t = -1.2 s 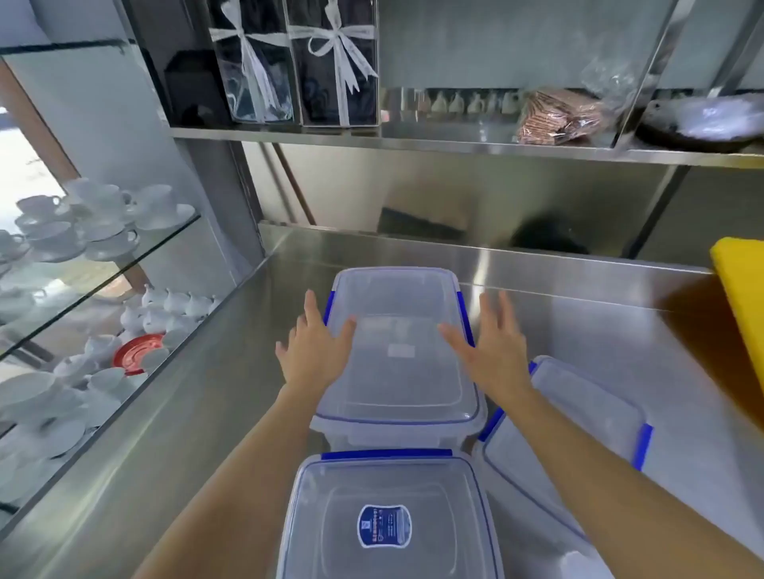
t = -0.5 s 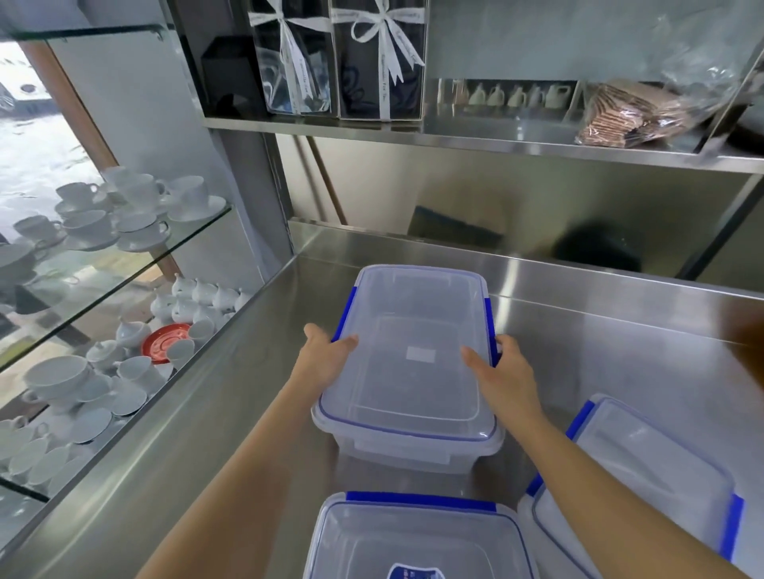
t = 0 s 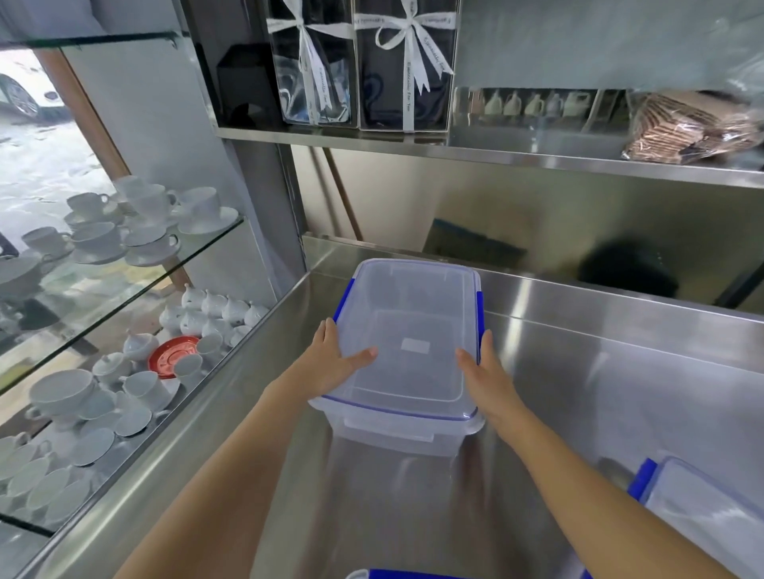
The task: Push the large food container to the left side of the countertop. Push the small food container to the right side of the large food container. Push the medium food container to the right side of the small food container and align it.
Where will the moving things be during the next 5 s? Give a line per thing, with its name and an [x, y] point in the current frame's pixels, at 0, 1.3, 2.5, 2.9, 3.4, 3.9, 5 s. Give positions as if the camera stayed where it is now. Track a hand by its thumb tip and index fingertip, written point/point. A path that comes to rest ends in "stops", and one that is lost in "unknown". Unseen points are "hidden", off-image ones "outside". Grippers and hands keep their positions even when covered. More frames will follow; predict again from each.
large clear food container with blue clips: [406, 349] [387, 332] stops
small clear food container with blue clips: [698, 525] [698, 525] [558, 361] [561, 354] stops
medium clear food container with blue label: [400, 574] [400, 574] [400, 574] [400, 574] [400, 574] outside [688, 488]
left hand: [377, 344]/[333, 316] [658, 569]/[594, 468] [522, 347]/[514, 333] [540, 352]/[517, 325] [510, 449]/[493, 433] outside/[355, 501] outside/[725, 517]
right hand: [459, 345]/[482, 326] [752, 551]/outside [594, 354]/[601, 349] [593, 341]/[614, 339] [572, 449]/[582, 437] outside outside

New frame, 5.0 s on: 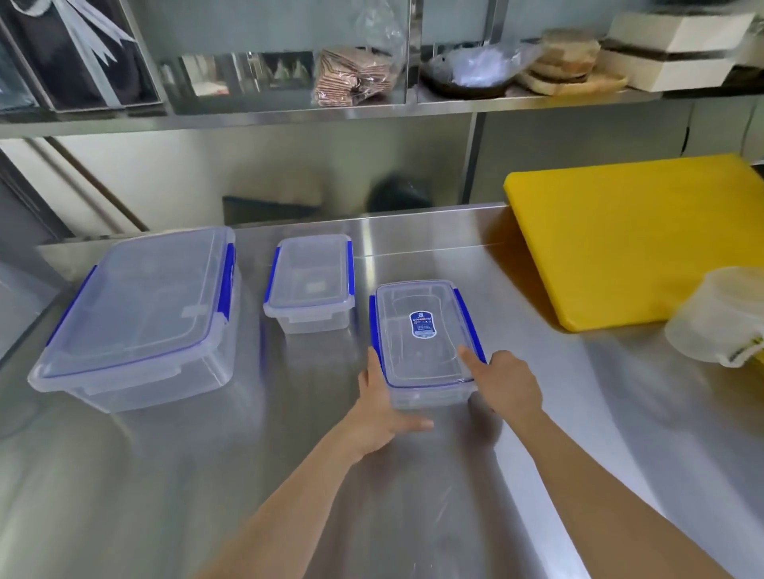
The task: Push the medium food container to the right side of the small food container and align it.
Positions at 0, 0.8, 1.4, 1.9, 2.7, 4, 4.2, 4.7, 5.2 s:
medium clear food container with blue label: [424, 338] [405, 260] [416, 256] [459, 255] stops
left hand: [440, 423]/[397, 338] [399, 298]/[367, 269] [416, 288]/[386, 271] [461, 284]/[427, 270] [287, 284]/[254, 272] [141, 275]/[110, 274] [108, 327]/[31, 346] [89, 321]/[41, 341] [83, 320]/[39, 338]
right hand: [462, 346]/[482, 368] [436, 269]/[452, 286] [429, 279]/[439, 259] [476, 274]/[486, 253] [347, 303]/[362, 261] [241, 310]/[262, 263] [181, 372]/[207, 293] [149, 370]/[174, 308] [144, 371]/[179, 303]

